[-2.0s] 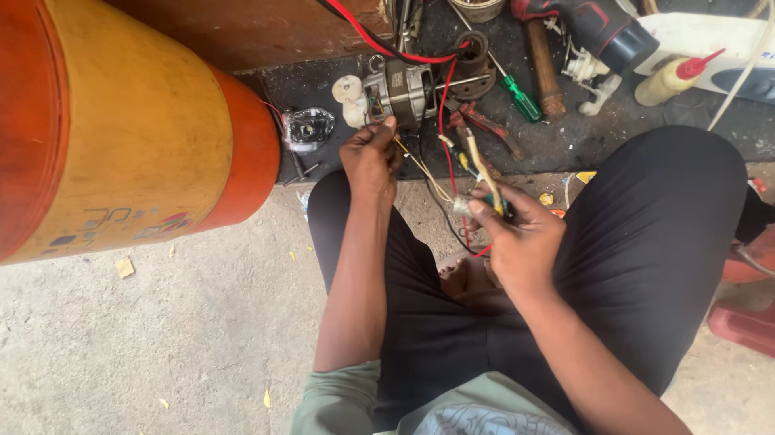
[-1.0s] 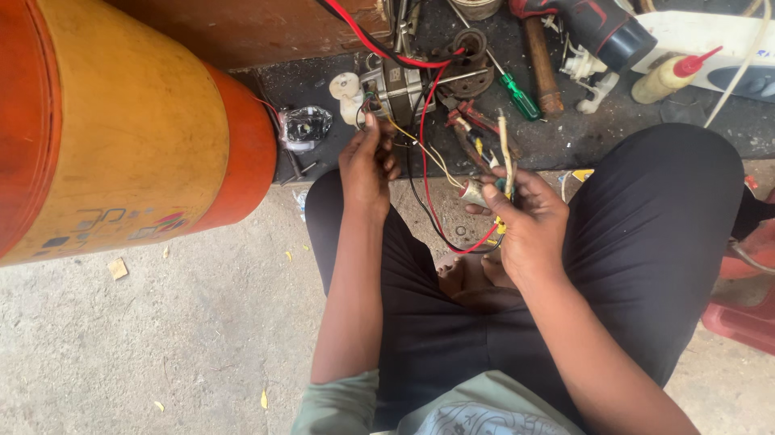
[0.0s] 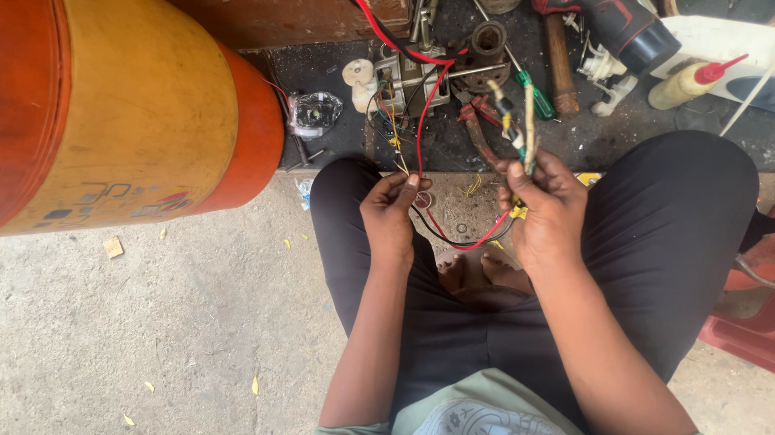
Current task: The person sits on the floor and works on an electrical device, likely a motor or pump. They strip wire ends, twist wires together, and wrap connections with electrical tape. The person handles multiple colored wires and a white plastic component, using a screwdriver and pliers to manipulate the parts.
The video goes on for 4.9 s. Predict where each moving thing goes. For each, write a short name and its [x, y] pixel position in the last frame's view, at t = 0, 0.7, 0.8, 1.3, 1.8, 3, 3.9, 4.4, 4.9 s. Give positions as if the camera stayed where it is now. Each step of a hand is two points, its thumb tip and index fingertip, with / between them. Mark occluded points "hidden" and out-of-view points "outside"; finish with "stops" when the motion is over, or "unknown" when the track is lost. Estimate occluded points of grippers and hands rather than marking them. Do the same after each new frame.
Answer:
taped test probes with red and black leads: [523, 155] [710, 164] [746, 182] outside outside outside outside outside outside
silver cylindrical capacitor: [423, 199] [345, 131] stops
red and black cordless drill: [615, 24] [615, 24] [615, 24] outside outside hidden hidden hidden hidden
white fan stand with switch panel: [724, 53] [724, 53] [724, 53] [724, 53] [724, 53] outside [667, 22] [665, 33] [680, 6]
left hand: [415, 178]/[416, 174] [482, 151]/[469, 131] [547, 140]/[539, 107] outside [662, 42]/outside outside [710, 51]/outside [748, 25]/outside outside
right hand: [511, 165]/[515, 144] [692, 185]/[702, 166] [725, 197]/[726, 181] outside outside outside outside outside outside

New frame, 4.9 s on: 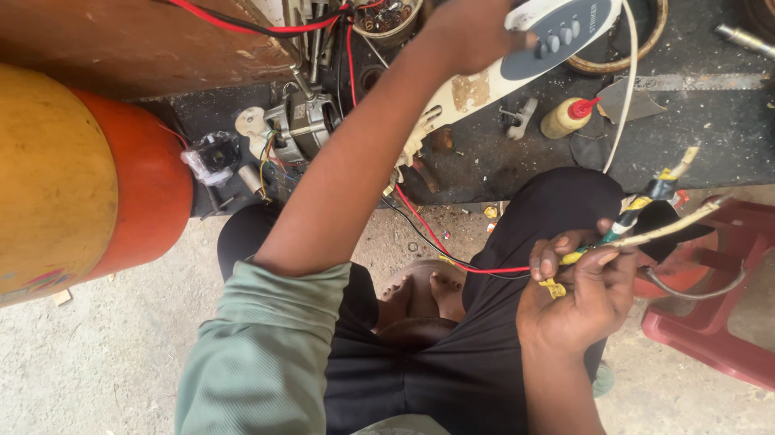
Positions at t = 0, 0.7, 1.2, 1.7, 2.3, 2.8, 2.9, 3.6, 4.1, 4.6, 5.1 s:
taped test probes with red and black leads: [620, 233] [615, 233] [535, 243] [530, 240] [539, 242] [533, 244] [528, 246] [508, 249] [453, 257] [416, 269] [393, 282]
white fan stand with switch panel: [506, 66] [484, 79] [465, 90] [479, 54] [469, 77] stops
white cable with colored wire ends: [392, 181] [392, 181] [365, 193] [387, 115] [375, 137] [335, 188] [354, 207] [318, 194] [296, 199] [330, 231] [336, 246]
right hand: [612, 250]/[602, 232] [609, 248]/[599, 230] [525, 253]/[510, 241] [520, 248]/[505, 238] [530, 252]/[513, 241] [524, 253]/[507, 243] [521, 253]/[504, 243] [498, 253]/[483, 246] [435, 265]/[427, 255] [400, 277]/[397, 269] [374, 293]/[373, 286]

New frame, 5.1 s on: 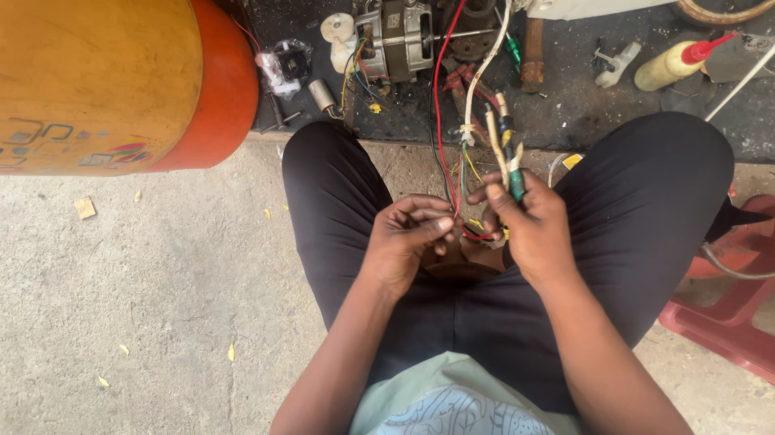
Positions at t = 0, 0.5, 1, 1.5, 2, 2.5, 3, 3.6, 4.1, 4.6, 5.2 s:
taped test probes with red and black leads: [513, 179] [534, 174] [532, 174] [519, 147] [547, 132] [565, 115] [556, 115] [559, 106] [553, 98] [552, 103] [558, 112]
white fan stand with switch panel: [593, 6] [593, 6] [593, 6] [593, 6] [593, 6] [593, 6] [593, 6] outside [555, 13] stops
white cable with colored wire ends: [467, 130] [481, 134] [481, 133] [475, 106] [451, 63] [441, 80] [438, 79] [466, 47] [481, 60] [481, 61] [482, 67]
left hand: [447, 221]/[446, 207] [482, 240]/[482, 237] [477, 219]/[474, 223] [447, 194]/[448, 217] [425, 163]/[422, 156] [409, 122]/[405, 128] [420, 123]/[423, 119] [456, 112]/[465, 116] [461, 105]/[465, 107] [459, 108]/[462, 108] [457, 112]/[458, 110]
right hand: [493, 187]/[487, 184] [501, 181]/[500, 170] [503, 181]/[502, 170] [495, 166]/[501, 156] [527, 136]/[519, 129] [550, 118]/[538, 116] [541, 116]/[530, 115] [549, 114]/[537, 115] [548, 103]/[532, 104] [548, 106]/[531, 109] [548, 118]/[538, 124]

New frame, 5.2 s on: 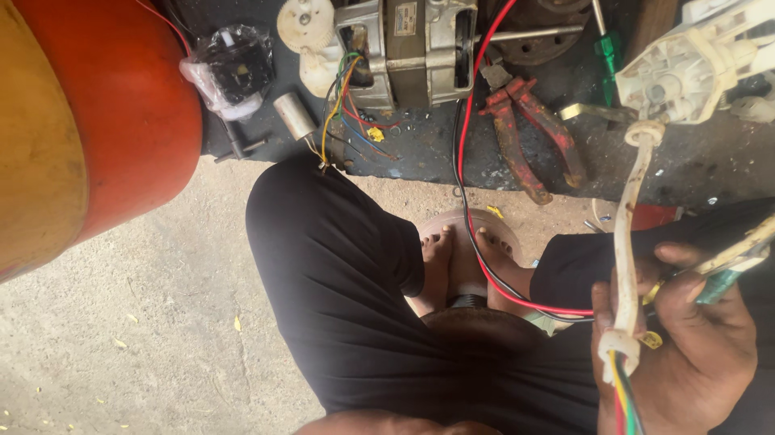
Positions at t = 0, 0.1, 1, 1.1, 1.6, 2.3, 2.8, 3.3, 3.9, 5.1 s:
taped test probes with red and black leads: [716, 278] [714, 280] [717, 277] [719, 277] [745, 313] [664, 390] outside outside outside outside
white cable with colored wire ends: [625, 314] [627, 317] [642, 320] [643, 320] [510, 258] [494, 283] [452, 349] [425, 214] [401, 203] [416, 232]
left hand: outside/[556, 401] outside/[556, 405] [549, 375]/[549, 347] [551, 370]/[551, 342] [437, 250]/[439, 233] [414, 264]/[420, 248] [348, 342]/[350, 323] [267, 164]/[197, 66] [456, 313]/[441, 263] [438, 305]/[347, 265]
right hand: [693, 286]/[664, 277] [693, 287]/[664, 276] [693, 277]/[662, 259] [693, 279]/[664, 259] [718, 318]/[674, 293] [629, 393]/[597, 350] outside/[674, 401] outside outside/[685, 431] outside/[681, 434]

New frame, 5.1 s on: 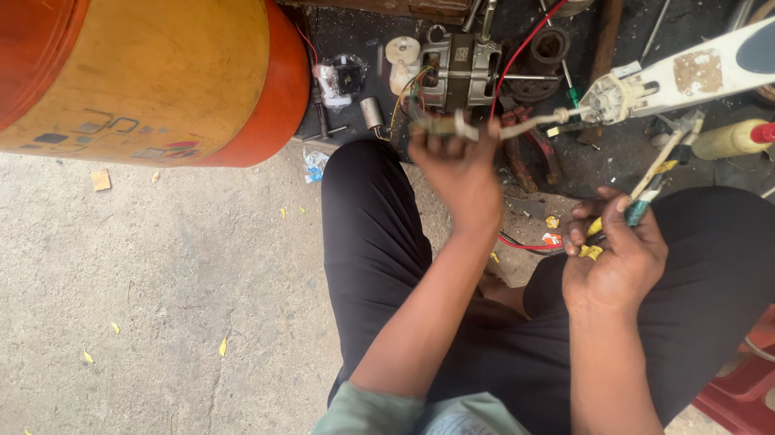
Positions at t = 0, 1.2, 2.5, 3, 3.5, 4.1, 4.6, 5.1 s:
taped test probes with red and black leads: [636, 207] [633, 203] [618, 189] stops
white cable with colored wire ends: [470, 129] [477, 158] stops
left hand: [490, 127]/[441, 121] [425, 112]/[415, 111] [408, 83]/[398, 61] [411, 82]/[397, 55] [389, 86]/[396, 60] [411, 93]/[408, 68] [401, 83]/[401, 66] [394, 76]/[397, 69]
right hand: [622, 195]/[604, 194] [620, 193]/[603, 192] [606, 183]/[590, 188] [603, 181]/[587, 184] [601, 184]/[585, 189] [599, 187]/[585, 189] [604, 183]/[586, 188] unknown

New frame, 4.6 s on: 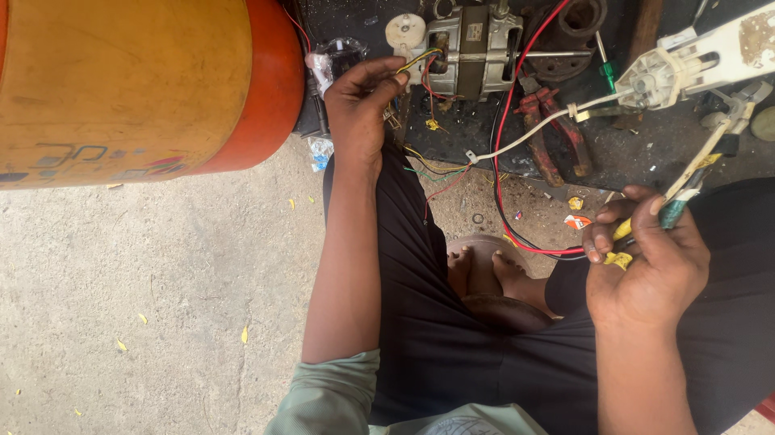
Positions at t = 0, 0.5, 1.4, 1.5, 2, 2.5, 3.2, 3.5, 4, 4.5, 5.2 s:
taped test probes with red and black leads: [670, 207] [670, 206] [671, 206] [671, 206] [669, 207] [666, 206] [673, 212] [676, 213] [688, 215] [699, 219] [698, 219]
white cable with colored wire ends: [494, 153] [494, 153] [494, 153] [494, 153] [494, 153] [494, 153] [494, 153] [494, 153] [492, 154] [500, 161] [501, 173]
left hand: [403, 80]/[401, 60] [394, 72]/[396, 62] [386, 90]/[377, 70] [381, 86]/[377, 70] [372, 75]/[362, 62] [404, 94]/[397, 72] [434, 185]/[446, 164] [421, 158]/[422, 148] [459, 165]/[457, 168] [467, 169]/[462, 163] [421, 189]/[421, 169]

